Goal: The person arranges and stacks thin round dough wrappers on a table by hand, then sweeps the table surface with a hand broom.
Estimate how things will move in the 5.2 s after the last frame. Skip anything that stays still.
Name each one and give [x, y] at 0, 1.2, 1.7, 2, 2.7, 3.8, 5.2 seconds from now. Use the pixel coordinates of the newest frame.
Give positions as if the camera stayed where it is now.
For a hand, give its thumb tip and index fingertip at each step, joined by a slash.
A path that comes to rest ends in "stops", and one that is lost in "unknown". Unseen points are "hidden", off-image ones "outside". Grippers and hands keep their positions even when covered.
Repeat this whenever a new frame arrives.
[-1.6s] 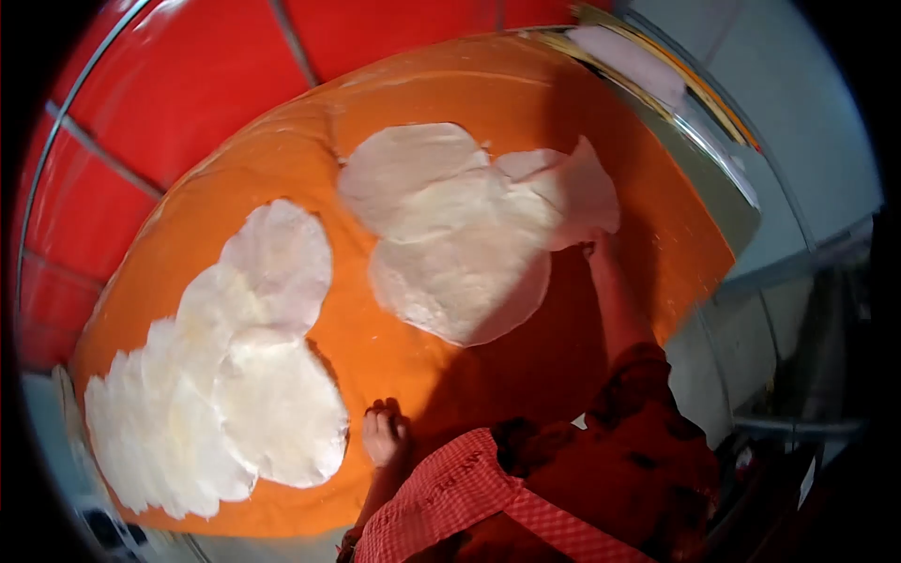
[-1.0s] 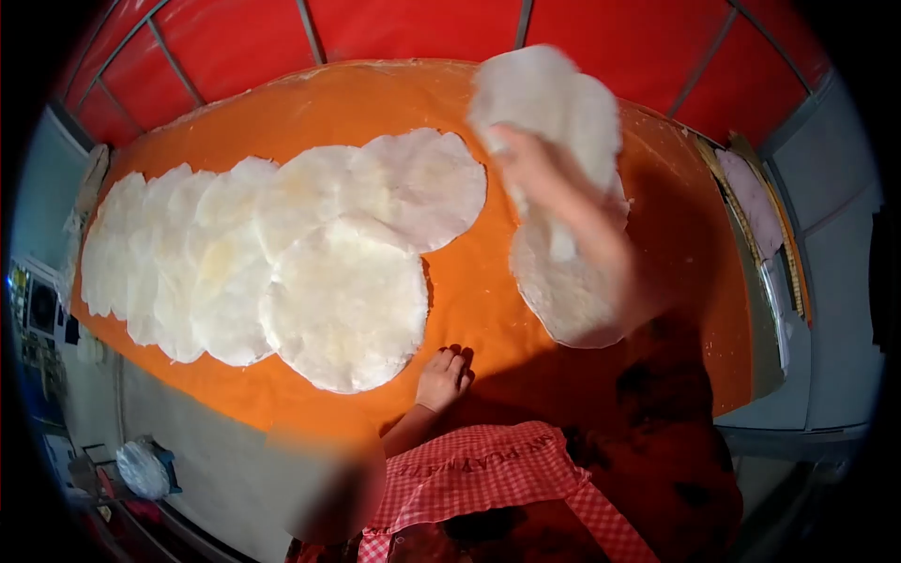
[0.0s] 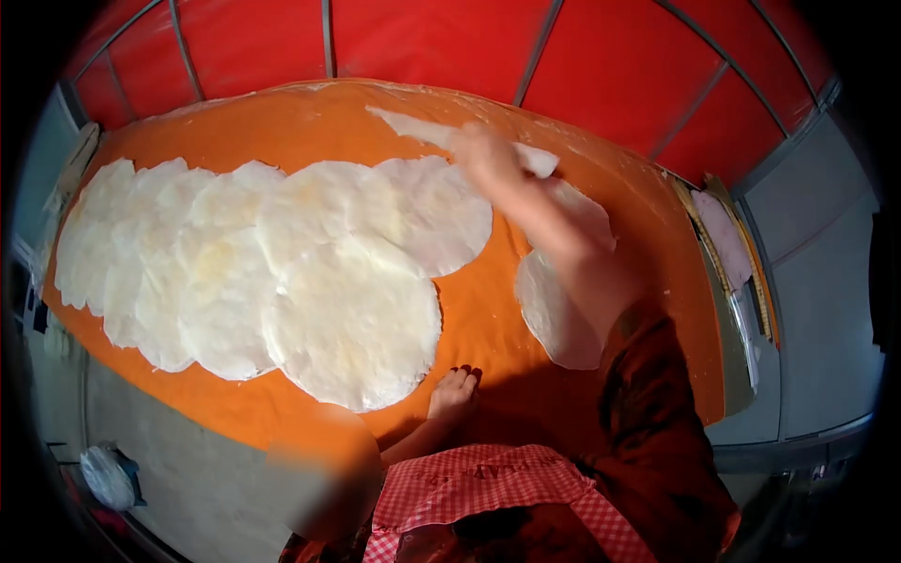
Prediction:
thin round dough wrapper: [453, 139] [438, 211] stops
thin round dough wrapper: [580, 218] [580, 218] [562, 224] [574, 231] [567, 303] [476, 339] [234, 364]
thin round dough wrapper: [563, 307] [563, 307] [563, 307] [563, 307] [563, 307] [478, 345] [488, 398]
left hand: [474, 380]/[477, 375] [479, 385]/[479, 378] [478, 384]/[480, 372] [469, 391]/[467, 375] [481, 390]/[478, 383] [405, 374]/[428, 362] [163, 364]/[172, 342]
right hand: [462, 150]/[456, 149] [482, 261]/[482, 254] [591, 259]/[586, 257] [613, 246]/[609, 239] [584, 351]/[590, 351] [452, 409]/[453, 385] [461, 442]/[457, 417]

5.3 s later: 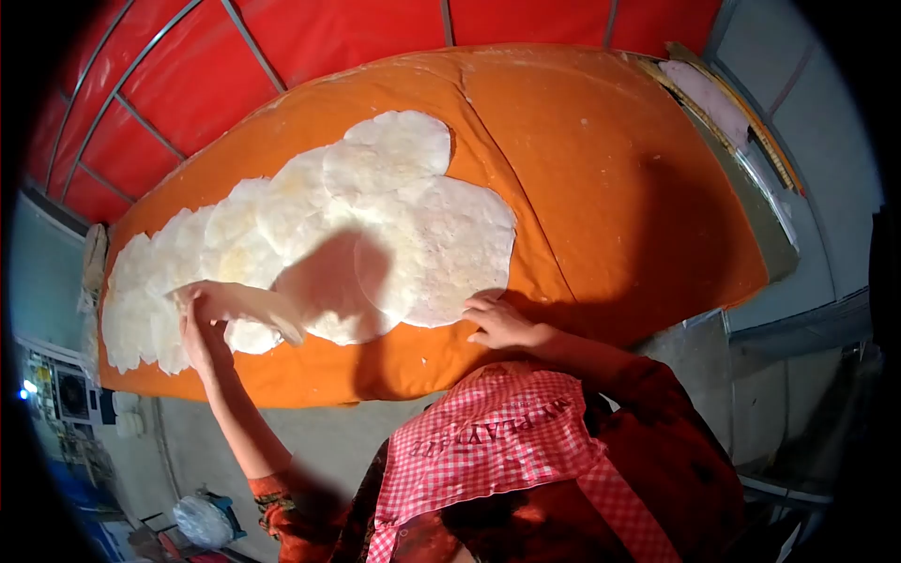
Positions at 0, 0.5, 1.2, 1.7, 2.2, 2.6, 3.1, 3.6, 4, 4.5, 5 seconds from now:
thin round dough wrapper: [239, 305] [332, 161] [414, 241] [407, 235] [341, 143] [402, 210] [399, 151] [460, 247] [462, 246] [459, 239] [441, 249]
left hand: [189, 295]/[200, 289] [222, 223]/[237, 204] [387, 297]/[391, 297] [372, 282]/[378, 278] [248, 152]/[259, 137] [331, 240]/[340, 231] [265, 213]/[294, 195] [405, 293]/[417, 289] [418, 277]/[420, 277] [410, 244]/[411, 238] [380, 285]/[378, 286]
right hand: [474, 337]/[468, 317] [524, 318]/[525, 310] [490, 277]/[490, 279] [476, 235]/[482, 239] [448, 108]/[447, 115] [480, 209]/[477, 210] [467, 146]/[465, 143] [505, 277]/[506, 275] [524, 269]/[533, 272] [524, 257]/[535, 262] [502, 270]/[508, 272]

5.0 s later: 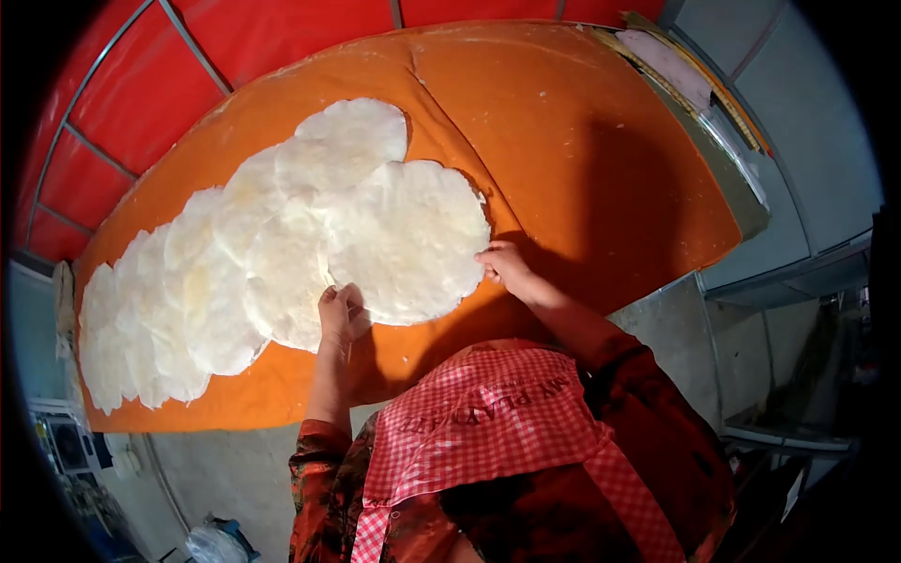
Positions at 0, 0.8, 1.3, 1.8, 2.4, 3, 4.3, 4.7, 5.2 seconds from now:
left hand: [349, 286]/[348, 288] [349, 295]/[350, 300] [355, 301]/[339, 286] [388, 313]/[371, 295] [388, 312]/[371, 295] unknown
right hand: [475, 256]/[482, 257] [475, 247]/[483, 250] [491, 208]/[493, 206] [482, 194]/[480, 189] [480, 204]/[476, 194] [471, 194]/[473, 198] [540, 254]/[539, 251] [557, 275]/[557, 264] [551, 277]/[552, 264]

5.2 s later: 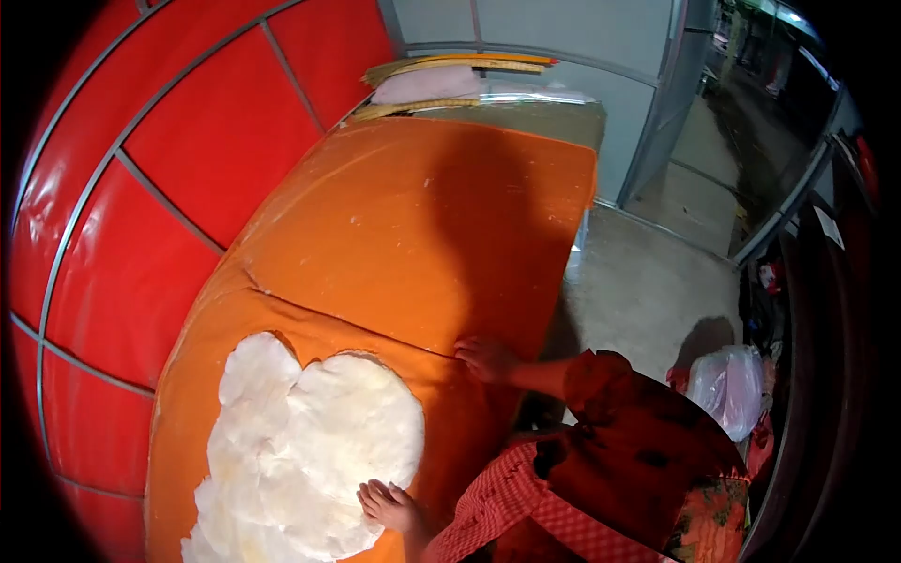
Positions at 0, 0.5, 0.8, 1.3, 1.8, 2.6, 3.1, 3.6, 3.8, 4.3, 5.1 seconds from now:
straw hand broom: [436, 65] [436, 65] [436, 65] [436, 65] [436, 65] [436, 65] [436, 65] [444, 65] [448, 62] [433, 44] [505, 168]
left hand: [390, 486]/[369, 485] [453, 441]/[434, 430] [490, 396]/[475, 382] [480, 399]/[466, 391] [479, 312]/[462, 299] [566, 204]/[553, 198] [613, 205]/[606, 204] [661, 167]/[660, 166] [660, 155]/[660, 153] [617, 158]/[613, 160] [615, 188]/[611, 192]
right hand: [469, 364]/[460, 355] [471, 365]/[465, 355] [524, 362]/[516, 352] [652, 337]/[652, 338] [610, 233]/[608, 234] [566, 62]/[566, 61] [535, 77]/[530, 69] [529, 77]/[524, 67] [528, 68]/[525, 66] [539, 53]/[535, 50] [586, 108]/[574, 107]

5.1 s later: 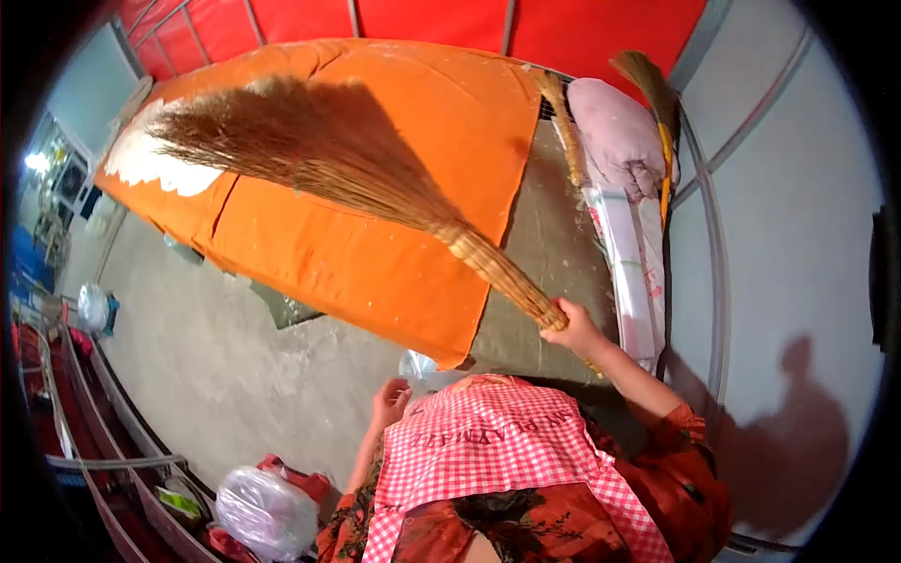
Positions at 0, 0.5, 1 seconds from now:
straw hand broom: [422, 218] [435, 262] [491, 161]
left hand: [408, 390]/[405, 383] [401, 390]/[399, 383] [381, 425]/[378, 420]
right hand: [541, 336]/[545, 311] [525, 316]/[533, 290] [523, 235]/[541, 228]

